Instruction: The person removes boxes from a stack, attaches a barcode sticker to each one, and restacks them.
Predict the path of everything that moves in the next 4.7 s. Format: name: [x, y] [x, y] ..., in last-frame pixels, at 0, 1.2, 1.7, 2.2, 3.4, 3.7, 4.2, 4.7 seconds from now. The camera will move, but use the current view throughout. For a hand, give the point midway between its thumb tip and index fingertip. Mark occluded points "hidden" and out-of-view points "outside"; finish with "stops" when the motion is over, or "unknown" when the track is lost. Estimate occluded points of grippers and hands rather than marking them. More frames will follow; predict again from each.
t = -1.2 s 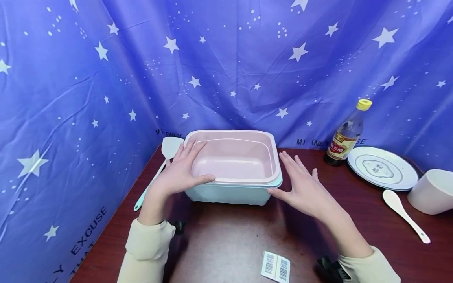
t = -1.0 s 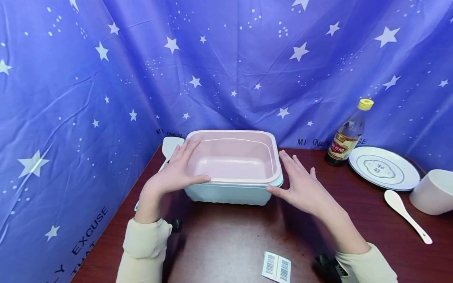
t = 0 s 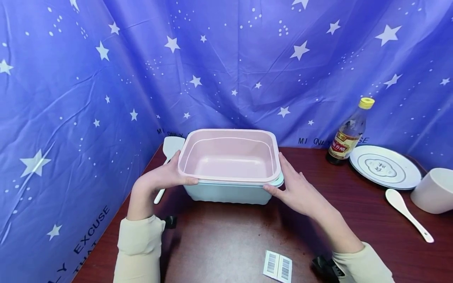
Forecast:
pink plastic box: [229, 157] [227, 157] [225, 154] [226, 149] [233, 136] [244, 136] [258, 139] [272, 142]
left hand: [196, 166] [194, 162] [190, 157] [189, 152] [183, 141] [194, 141] [206, 142] [219, 143]
right hand: [274, 167] [272, 166] [272, 166] [274, 161] [296, 153] [306, 152] [318, 150] [334, 154]

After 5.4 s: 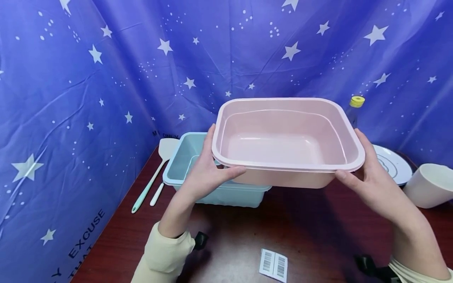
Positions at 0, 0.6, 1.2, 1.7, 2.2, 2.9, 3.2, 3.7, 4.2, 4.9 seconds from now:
pink plastic box: [287, 142] [308, 143] [330, 145] [347, 147] [340, 152] [329, 160] [325, 164] [329, 172] [328, 178] [325, 176]
left hand: [234, 144] [255, 142] [276, 144] [288, 145] [286, 148] [286, 156] [288, 159] [291, 166] [290, 171] [289, 179]
right hand: [349, 151] [369, 151] [394, 156] [419, 158] [405, 160] [389, 167] [381, 170] [386, 177] [385, 183] [378, 186]

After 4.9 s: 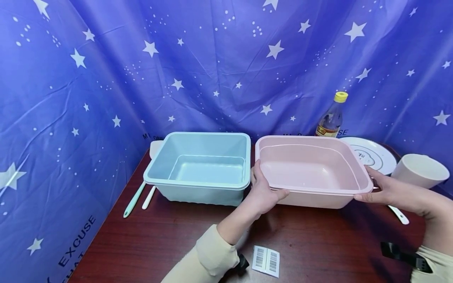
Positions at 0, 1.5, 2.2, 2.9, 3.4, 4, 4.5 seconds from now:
left hand: [277, 176] [304, 214] [277, 215] [263, 234] [257, 243] [254, 242] [251, 237]
right hand: [362, 179] [367, 163] [330, 194] [284, 221] [274, 245] [264, 253] [260, 256]

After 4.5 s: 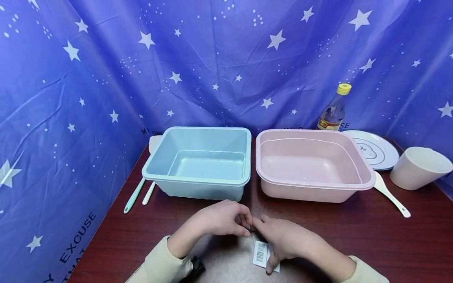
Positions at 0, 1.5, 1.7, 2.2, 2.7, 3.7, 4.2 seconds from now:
white barcode sticker: [275, 266] [261, 193] [260, 189] [258, 192] [258, 196] [269, 196] [273, 197]
white barcode sticker: [260, 253] [262, 208] [261, 205] [259, 208] [262, 208] [267, 215] [262, 241]
pale blue sticker backing sheet: [266, 256] [261, 200] [260, 197] [258, 200] [260, 204] [265, 208] [263, 231]
left hand: [252, 233] [255, 206] [257, 203] [261, 202] [262, 205] [260, 217] [255, 236]
right hand: [261, 251] [271, 201] [271, 193] [263, 203] [262, 202] [276, 192] [278, 191]

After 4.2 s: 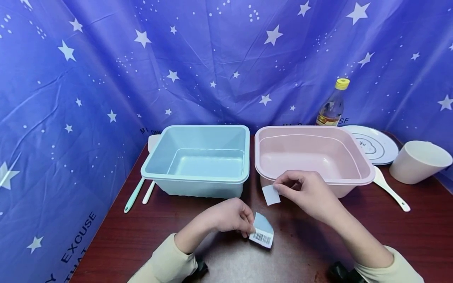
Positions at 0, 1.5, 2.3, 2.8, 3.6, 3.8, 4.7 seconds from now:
white barcode sticker: [271, 194] [271, 216] [280, 202] [296, 207] [305, 193] [304, 191] [304, 189]
white barcode sticker: [262, 238] [257, 249] stops
pale blue sticker backing sheet: [263, 229] [260, 241] stops
left hand: [255, 234] [267, 208] [275, 202] [291, 207] [303, 203] stops
right hand: [277, 188] [273, 205] [301, 199] [311, 208] [318, 200] stops

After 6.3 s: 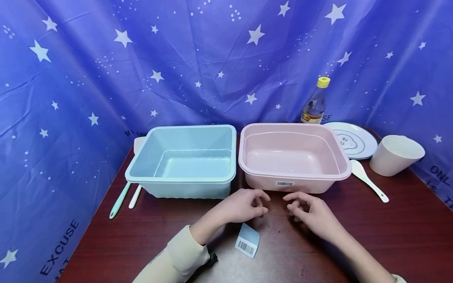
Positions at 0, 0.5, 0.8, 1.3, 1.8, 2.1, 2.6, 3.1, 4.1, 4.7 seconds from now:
white barcode sticker: [246, 247] [246, 247] [246, 247] [245, 235] [247, 219] [249, 214] [250, 214] [251, 215] [264, 218] [261, 220]
pale blue sticker backing sheet: [248, 238] [248, 238] [247, 238] [245, 227] [247, 212] [250, 207] [249, 204] [246, 206] [248, 223] [249, 227]
left hand: [271, 208] [251, 218] [246, 227] [245, 219] [249, 210] [251, 211] [249, 205] [244, 206] [246, 214] [255, 217]
right hand: [290, 204] [267, 213] [257, 213] [252, 224] [252, 224] [253, 222] [256, 219] [262, 219] [279, 221] [274, 223]

